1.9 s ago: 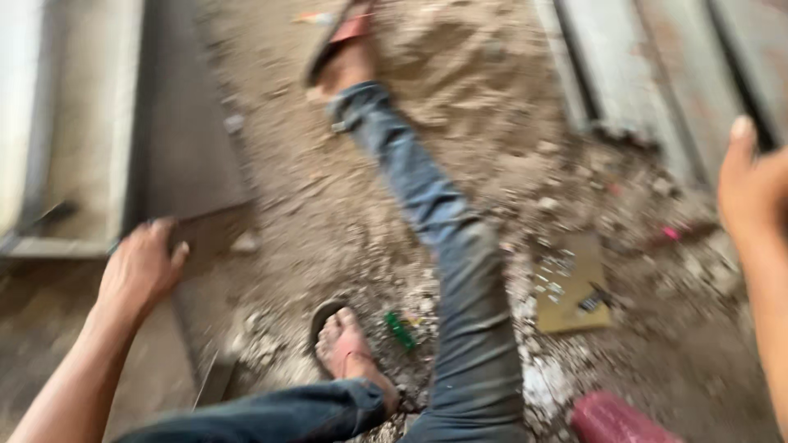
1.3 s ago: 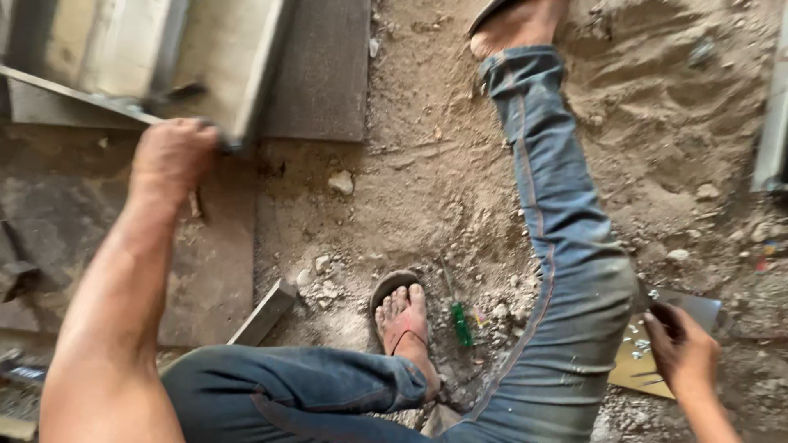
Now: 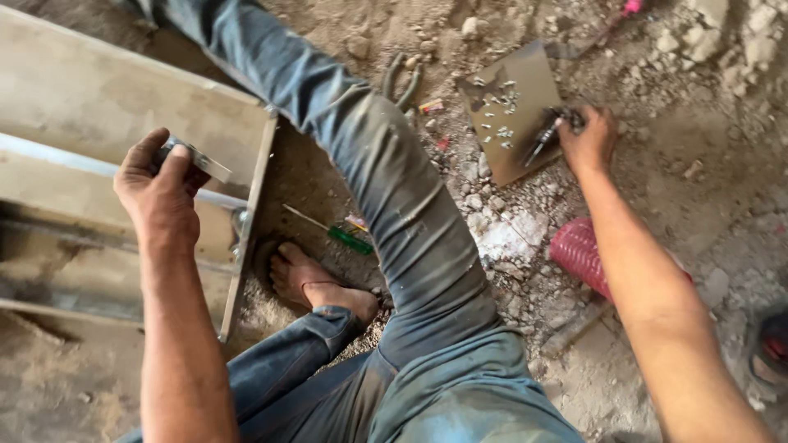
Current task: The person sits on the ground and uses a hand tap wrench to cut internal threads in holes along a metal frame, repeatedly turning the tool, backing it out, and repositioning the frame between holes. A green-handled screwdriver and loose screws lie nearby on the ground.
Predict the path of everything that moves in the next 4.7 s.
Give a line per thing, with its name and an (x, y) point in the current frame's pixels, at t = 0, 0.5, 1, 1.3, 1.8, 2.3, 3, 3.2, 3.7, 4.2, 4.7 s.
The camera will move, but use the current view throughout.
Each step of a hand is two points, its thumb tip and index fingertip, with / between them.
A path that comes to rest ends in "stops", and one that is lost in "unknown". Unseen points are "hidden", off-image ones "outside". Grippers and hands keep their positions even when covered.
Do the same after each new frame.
T-handle tap wrench: (550, 130) (579, 129) (365, 261) (336, 234) (319, 248) (315, 254) (296, 276) (305, 269) (312, 288) (320, 309) (311, 298)
small metal handle with flat latch plate: (191, 156) (207, 229) (270, 210) (282, 228) (278, 220) (282, 222) (270, 230) (271, 226) (273, 277) (262, 258) (287, 262)
left hand: (189, 147)/(177, 129) (180, 247)/(164, 242) (262, 238)/(247, 247) (271, 244)/(281, 217) (279, 235)/(274, 196) (281, 232)/(282, 198) (276, 253)/(257, 220) (278, 256)/(263, 218) (278, 295)/(276, 290) (258, 275)/(271, 261) (249, 258)/(286, 230)
right hand: (556, 112)/(573, 99) (595, 108)/(604, 102) (413, 239)/(417, 222) (372, 237)/(379, 215) (346, 244)/(329, 228) (342, 254)/(325, 237) (333, 262)/(302, 243) (340, 242)/(307, 245) (321, 319)/(288, 295) (343, 305)/(315, 282) (329, 297)/(305, 277)

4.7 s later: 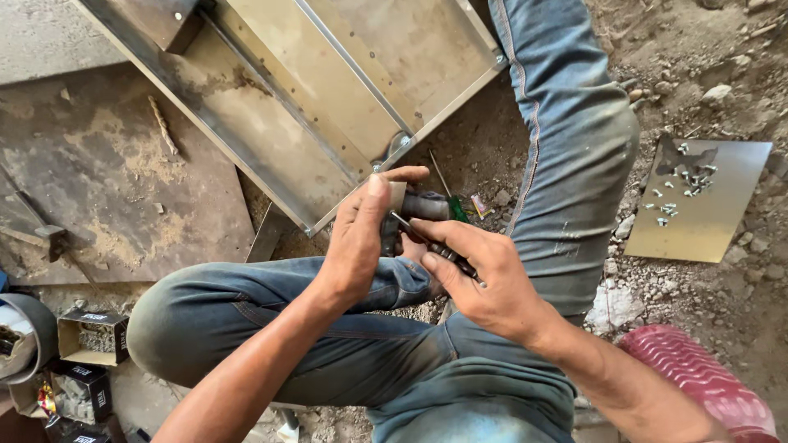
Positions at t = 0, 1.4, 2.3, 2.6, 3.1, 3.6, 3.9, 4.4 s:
T-handle tap wrench: (441, 250) (409, 258) (416, 254) (437, 251) (428, 285) (393, 308) (401, 300) (413, 289)
small metal handle with flat latch plate: (405, 202) (396, 201) (391, 210) (393, 217) (408, 228) (386, 241) (380, 250) (397, 248)
left hand: (380, 179)/(419, 174) (377, 213)/(399, 186) (383, 203)/(392, 182) (370, 197)/(406, 190) (363, 208)/(424, 245) (339, 241)/(391, 266) (335, 251)/(386, 285) (398, 220)/(378, 258)
right hand: (424, 256)/(415, 225) (418, 273)/(403, 235) (434, 226)/(397, 235) (432, 261)/(412, 234) (427, 300)/(408, 265) (396, 318)/(392, 298) (413, 315)/(398, 332) (439, 259)/(396, 280)

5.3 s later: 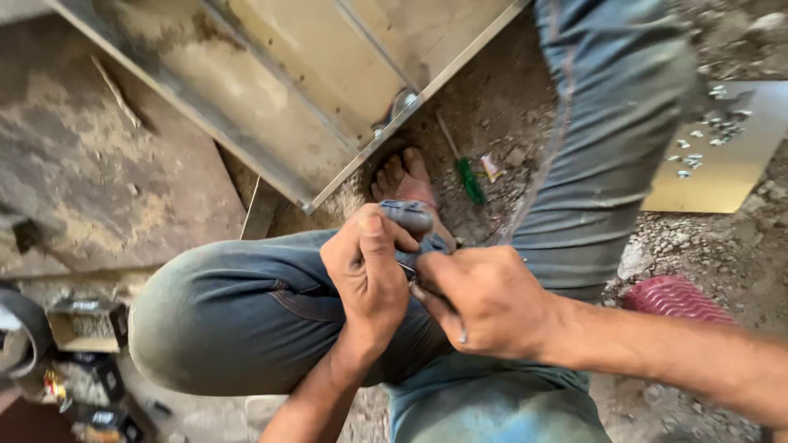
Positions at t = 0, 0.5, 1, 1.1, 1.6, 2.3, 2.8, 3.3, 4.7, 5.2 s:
T-handle tap wrench: (419, 278) (430, 263) (420, 223) (422, 233) (421, 299) (427, 219) (439, 272) (443, 237) (428, 252) (450, 288)
small metal handle with flat latch plate: (401, 219) (403, 225) (403, 178) (423, 184) (406, 237) (388, 180) (421, 214) (420, 189) (400, 205) (450, 253)
left hand: (368, 215)/(405, 241) (374, 193)/(389, 235) (392, 135)/(404, 184) (402, 143)/(406, 187) (412, 237)/(403, 265) (379, 127)/(389, 173) (404, 197)/(407, 225) (398, 144)/(409, 190) (382, 161)/(402, 201) (438, 214)/(429, 242)
right hand: (427, 296)/(426, 277) (442, 242)/(417, 283) (439, 249)/(431, 200) (448, 253)/(437, 213) (436, 297)/(429, 319) (473, 229)/(449, 193) (434, 289)/(431, 269) (465, 192)/(425, 253) (488, 216)/(434, 236) (465, 308)/(460, 279)

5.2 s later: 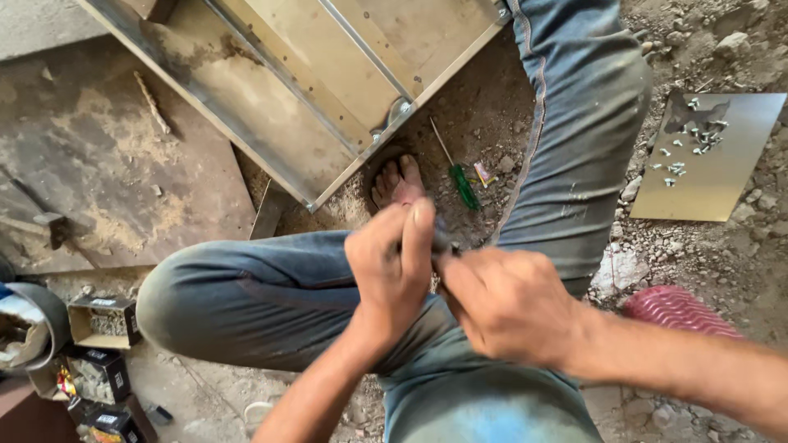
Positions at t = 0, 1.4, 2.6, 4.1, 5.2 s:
T-handle tap wrench: (438, 278) (434, 280) (439, 265) (482, 333) (464, 250)
small metal handle with flat latch plate: (437, 241) (423, 229) (429, 209) (450, 243) (447, 170)
left hand: (425, 202)/(419, 232) (406, 193)/(415, 214) (418, 175)/(417, 208) (476, 271)/(430, 269) (480, 192)/(444, 185)
right hand: (454, 298)/(448, 269) (433, 291)/(432, 274) (432, 279)/(429, 257) (465, 282)/(442, 316) (480, 231)/(461, 265)

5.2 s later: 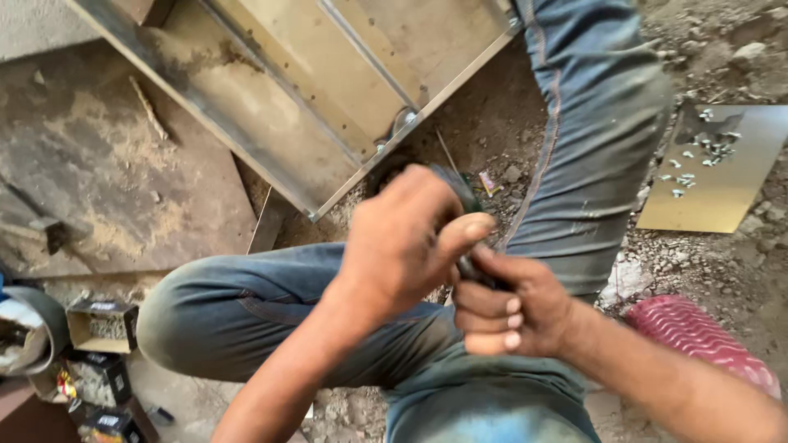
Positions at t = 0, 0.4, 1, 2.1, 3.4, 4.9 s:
T-handle tap wrench: (469, 267) (417, 216) (434, 253) (438, 248) (445, 187) (415, 138)
small metal handle with flat latch plate: (456, 193) (382, 189) (395, 206) (404, 217) (402, 128) (377, 140)
left hand: (489, 217)/(452, 208) (354, 137)/(398, 162) (417, 193)/(401, 214) (421, 212)/(402, 216) (423, 129)/(398, 148) (373, 72)/(362, 101)
right hand: (485, 248)/(466, 283) (472, 223)/(444, 192) (436, 272)/(442, 250) (439, 257)/(420, 256) (449, 199)/(437, 185) (455, 164)/(458, 133)

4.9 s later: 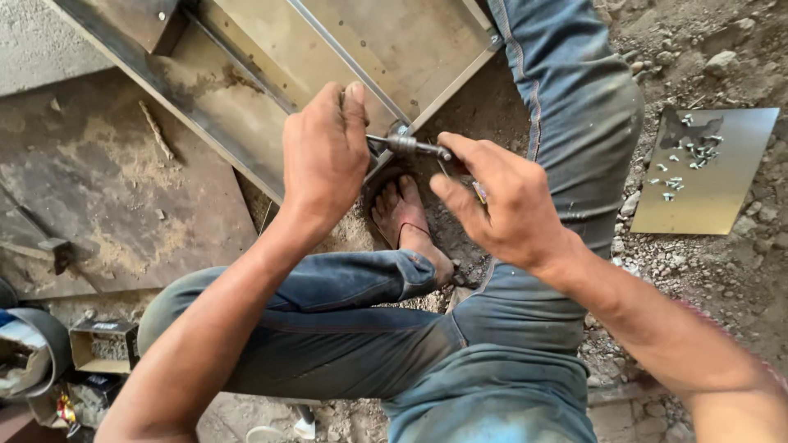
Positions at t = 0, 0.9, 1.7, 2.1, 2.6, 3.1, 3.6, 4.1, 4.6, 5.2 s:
T-handle tap wrench: (406, 145) (419, 118) (437, 140) (435, 156) (442, 158) (432, 142) (429, 135) stops
small metal handle with flat latch plate: (371, 150) hidden hidden hidden hidden hidden (380, 130) (384, 135) (397, 131) (389, 136)
left hand: (365, 86)/(356, 114) (389, 35)/(371, 59) (418, 56)/(393, 67) (429, 70)/(396, 80) (437, 91)/(403, 101) (411, 74)/(385, 102) (390, 69)/(401, 115) (393, 72)/(395, 112) (405, 86)/(396, 103) (395, 71)/(396, 107)
right hand: (446, 169)/(447, 140) (460, 121)/(449, 115) (481, 131)/(445, 184) (462, 144)/(441, 189) (461, 136)/(438, 132) (470, 141)/(445, 169) (466, 160)/(473, 140) (468, 145)/(461, 138) (465, 133)/(453, 128) (472, 135)/(467, 125)

